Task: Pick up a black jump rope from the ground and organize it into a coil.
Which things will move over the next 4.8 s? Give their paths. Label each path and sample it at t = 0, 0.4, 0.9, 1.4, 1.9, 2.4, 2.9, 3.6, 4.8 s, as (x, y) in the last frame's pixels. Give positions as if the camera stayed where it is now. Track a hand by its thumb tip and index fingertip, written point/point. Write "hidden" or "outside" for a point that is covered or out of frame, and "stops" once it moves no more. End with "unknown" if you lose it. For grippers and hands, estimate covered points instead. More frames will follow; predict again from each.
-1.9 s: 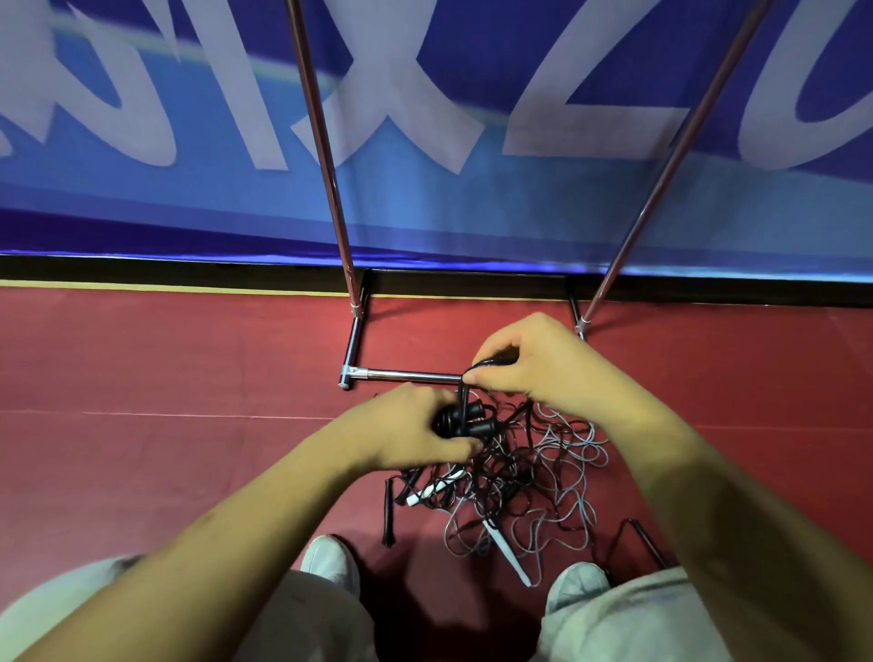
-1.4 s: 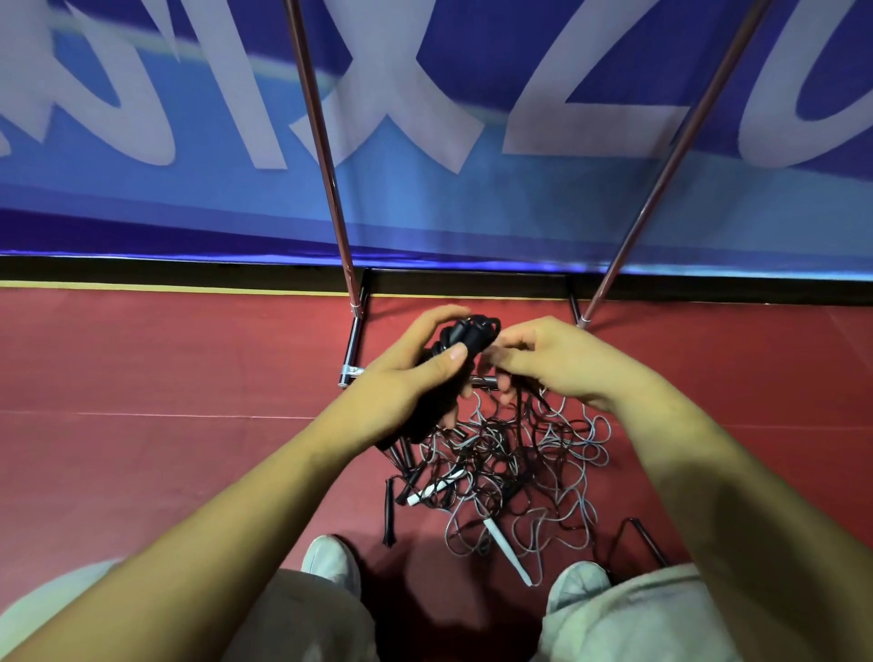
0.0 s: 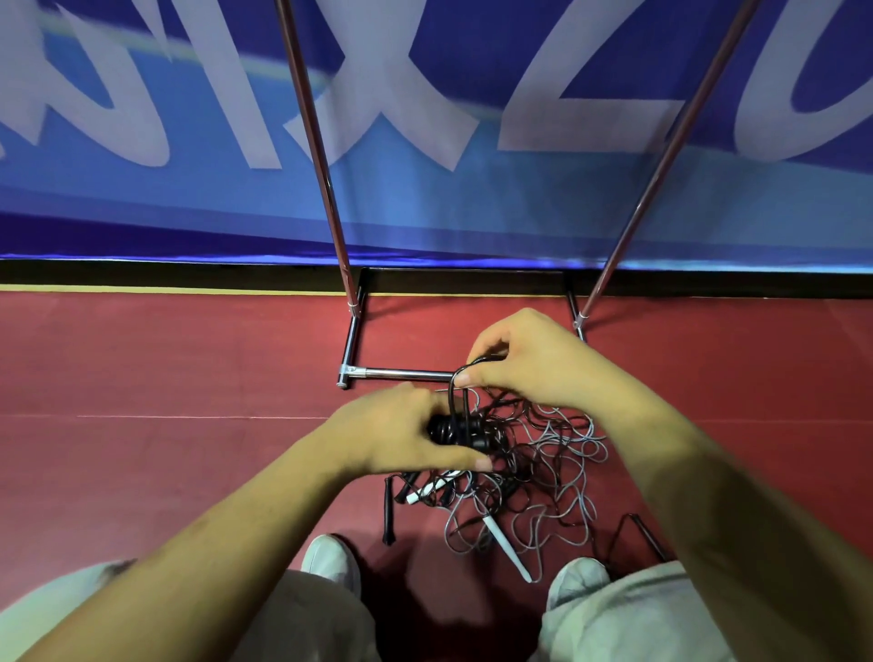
black jump rope with thick handles: (456, 431) (419, 363) (398, 332) (434, 404) (449, 387) (395, 369) (394, 333) (433, 408) (390, 379)
left hand: (486, 457)/(457, 443) (442, 342)/(440, 347) (426, 336)/(408, 310) (462, 428)/(452, 385) (479, 410)/(480, 407) (420, 304)/(437, 303) (428, 339)/(401, 329) (473, 436)/(462, 399) (413, 307)/(445, 331)
right hand: (450, 380)/(468, 381) (469, 343)/(466, 365) (460, 372)/(456, 372) (451, 395)/(463, 405) (462, 353)/(469, 359) (463, 335)/(465, 363) (460, 364)/(458, 374) (447, 382)/(456, 393) (456, 331)/(459, 344)

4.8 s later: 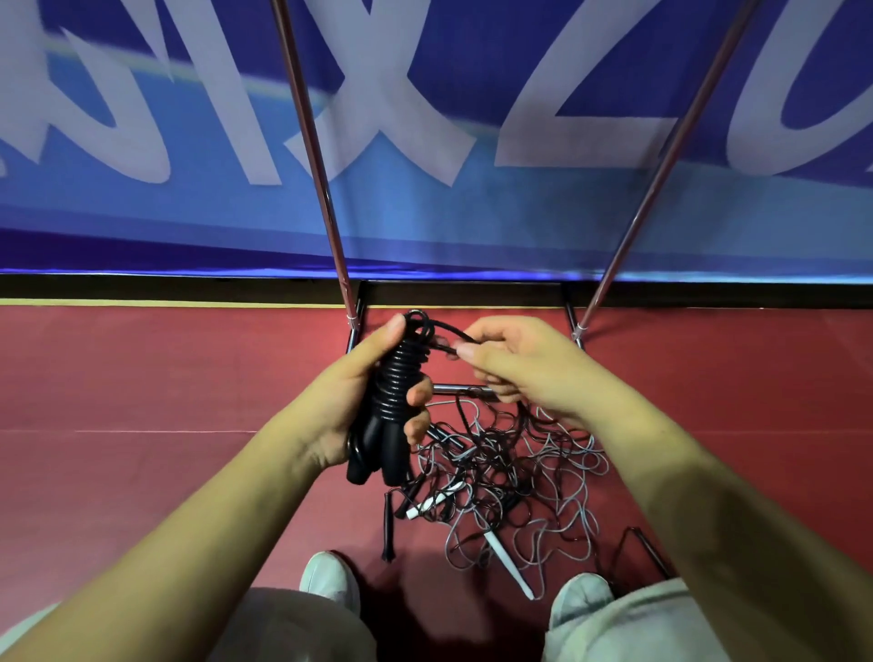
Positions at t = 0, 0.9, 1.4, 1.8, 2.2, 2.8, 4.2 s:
black jump rope with thick handles: (390, 399) (401, 404) (378, 351) (436, 437) (426, 412) (380, 375) (417, 410)
left hand: (413, 328)/(445, 350) (432, 352)/(474, 347) (404, 366)/(389, 331) (438, 471)/(450, 421) (460, 403)/(467, 391) (414, 356)/(406, 328) (450, 352)/(451, 357)
right hand: (456, 349)/(460, 362) (447, 366)/(453, 391) (440, 393)/(439, 402) (442, 415)/(452, 413) (464, 367)/(454, 375) (478, 360)/(472, 367) (473, 378)/(468, 372)

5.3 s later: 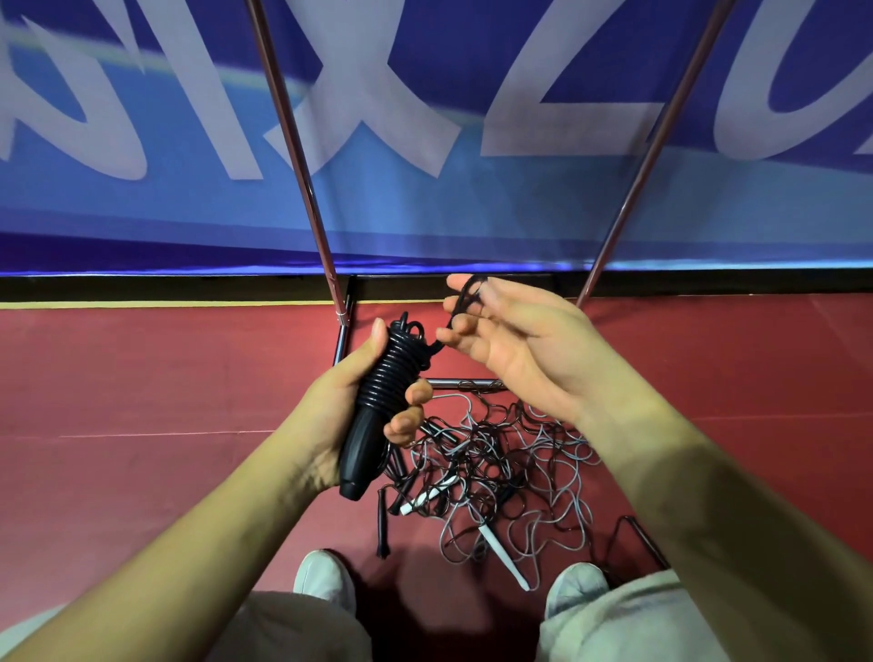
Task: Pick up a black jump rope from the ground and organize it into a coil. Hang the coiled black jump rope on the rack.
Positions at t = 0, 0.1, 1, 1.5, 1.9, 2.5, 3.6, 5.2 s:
black jump rope with thick handles: (383, 404) (384, 403) (403, 424) (386, 417) (387, 409) (390, 415) (392, 377) outside
left hand: (387, 321)/(436, 342) (388, 322)/(431, 357) (435, 350)/(432, 363) (396, 339)/(425, 374) (398, 329)/(444, 348) (417, 334)/(419, 350) (434, 383)/(406, 360) outside
right hand: (478, 287)/(443, 286) (473, 296)/(449, 293) (441, 344)/(445, 355) (461, 316)/(452, 306) (444, 314)/(438, 320) (432, 343)/(421, 342) (428, 343)/(428, 350) outside

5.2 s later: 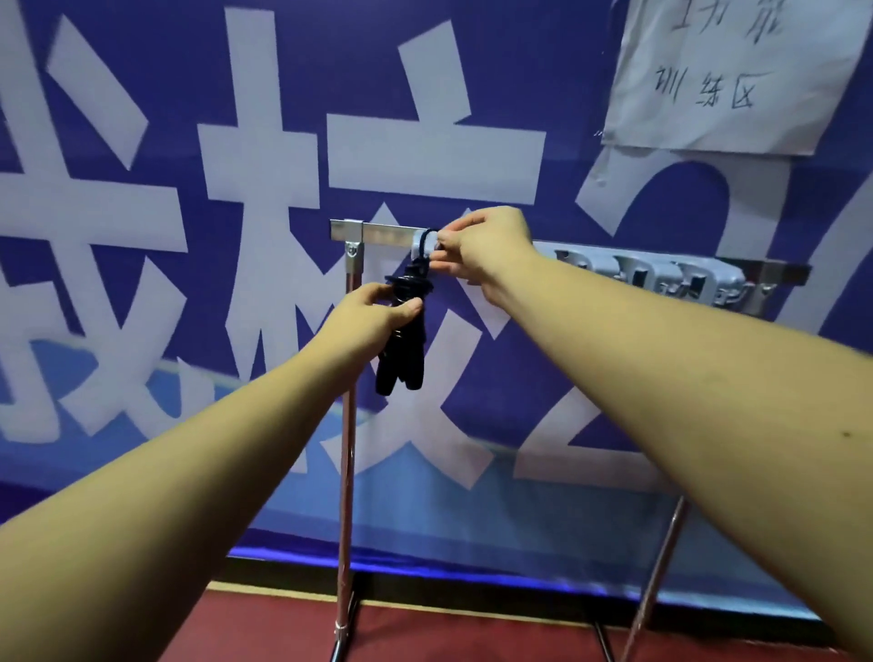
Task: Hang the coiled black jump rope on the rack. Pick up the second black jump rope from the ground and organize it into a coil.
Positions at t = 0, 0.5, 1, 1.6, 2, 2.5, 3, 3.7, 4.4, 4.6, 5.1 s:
black jump rope with thick handles: (405, 328) (401, 336) (414, 360) stops
left hand: (421, 303)/(410, 293) (414, 319)/(406, 314) (403, 394)/(382, 385) outside outside outside outside outside outside outside outside
right hand: (448, 246)/(447, 237) (446, 251)/(437, 250) (447, 377)/(454, 380) outside outside outside outside outside outside outside outside

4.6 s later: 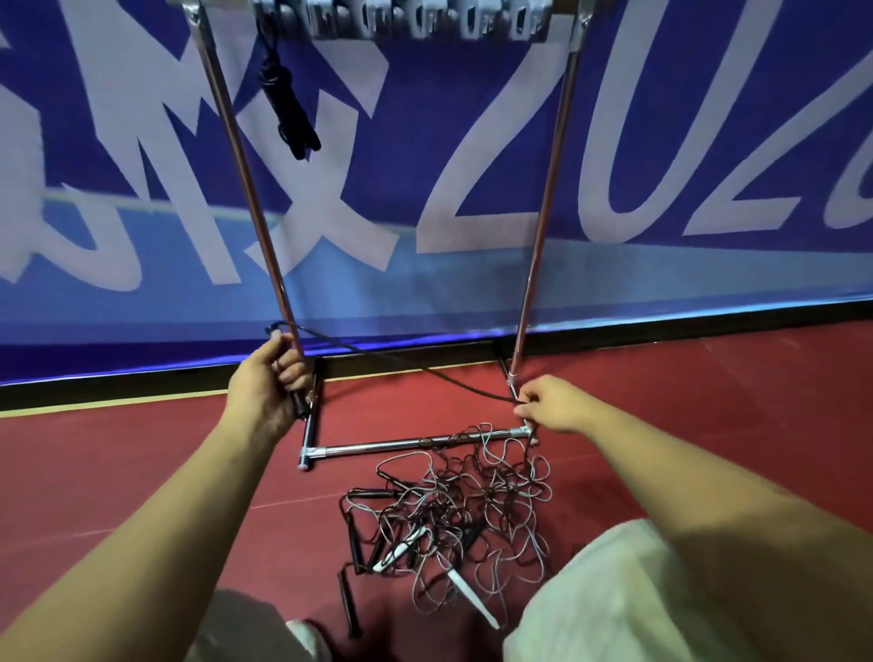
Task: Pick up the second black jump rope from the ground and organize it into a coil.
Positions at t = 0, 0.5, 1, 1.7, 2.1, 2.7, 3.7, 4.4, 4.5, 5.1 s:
black jump rope with slim handles: (291, 375) (383, 412) (367, 389) (390, 400) (324, 385) (331, 372) (340, 383) (349, 373) (325, 373) (356, 370)
left hand: (287, 336)/(290, 342) (413, 394)/(411, 407) (381, 397)/(382, 396) (412, 397)/(407, 409) (340, 367)/(345, 371) (350, 349)/(342, 357) (357, 355)/(353, 364) (370, 354)/(362, 365) (346, 346)/(342, 356) (369, 374)/(371, 352)
right hand: (515, 411)/(528, 418) (411, 396)/(415, 406) (460, 428)/(466, 435) (415, 397)/(422, 408) (465, 398)/(465, 410) (455, 419)/(459, 428) (437, 409)/(441, 416) (421, 405)/(427, 413) (442, 419)/(449, 427) (423, 403)/(427, 416)

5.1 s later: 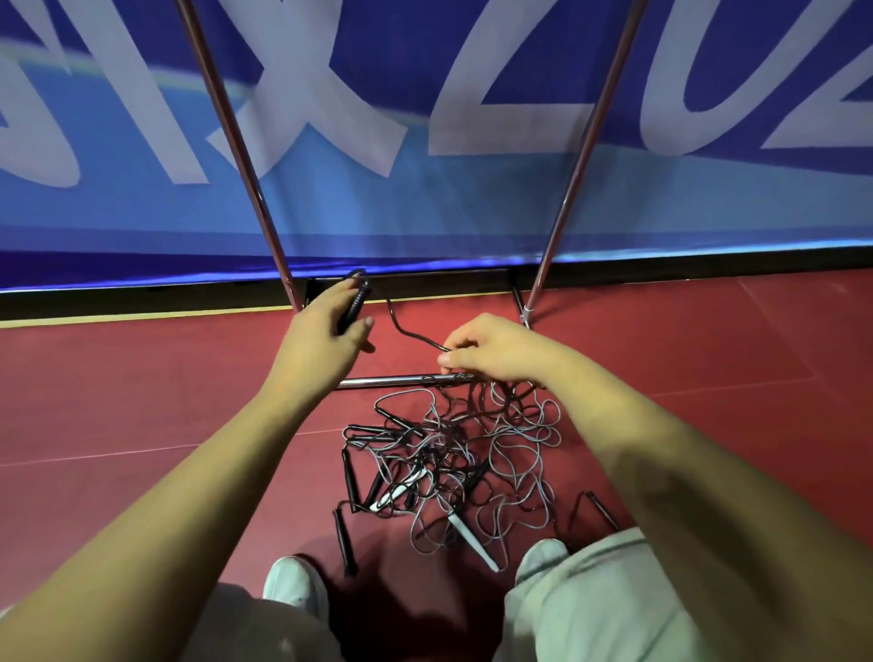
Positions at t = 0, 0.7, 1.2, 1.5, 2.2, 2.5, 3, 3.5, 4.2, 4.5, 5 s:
black jump rope with slim handles: (348, 314) (366, 329) (374, 336) (383, 342) (367, 325) (396, 356) (328, 330) (368, 325) (327, 315) (374, 333) (325, 313)
left hand: (367, 316)/(369, 286) (383, 339)/(397, 322) (396, 343)/(395, 347) (406, 352)/(387, 359) (384, 324)/(374, 326) (421, 357)/(413, 362) (350, 308)/(351, 311) (387, 332)/(403, 313) (344, 319)/(349, 318) (395, 334)/(406, 327) (347, 300)/(348, 314)
right hand: (436, 357)/(441, 373) (473, 369)/(476, 381) (405, 361)/(416, 375) (404, 368)/(408, 381) (443, 353)/(450, 361) (423, 345)/(426, 356) (471, 357)/(475, 360) (440, 369)/(451, 378) (472, 330)/(477, 343) (404, 359)/(408, 367) (464, 367)/(479, 371)

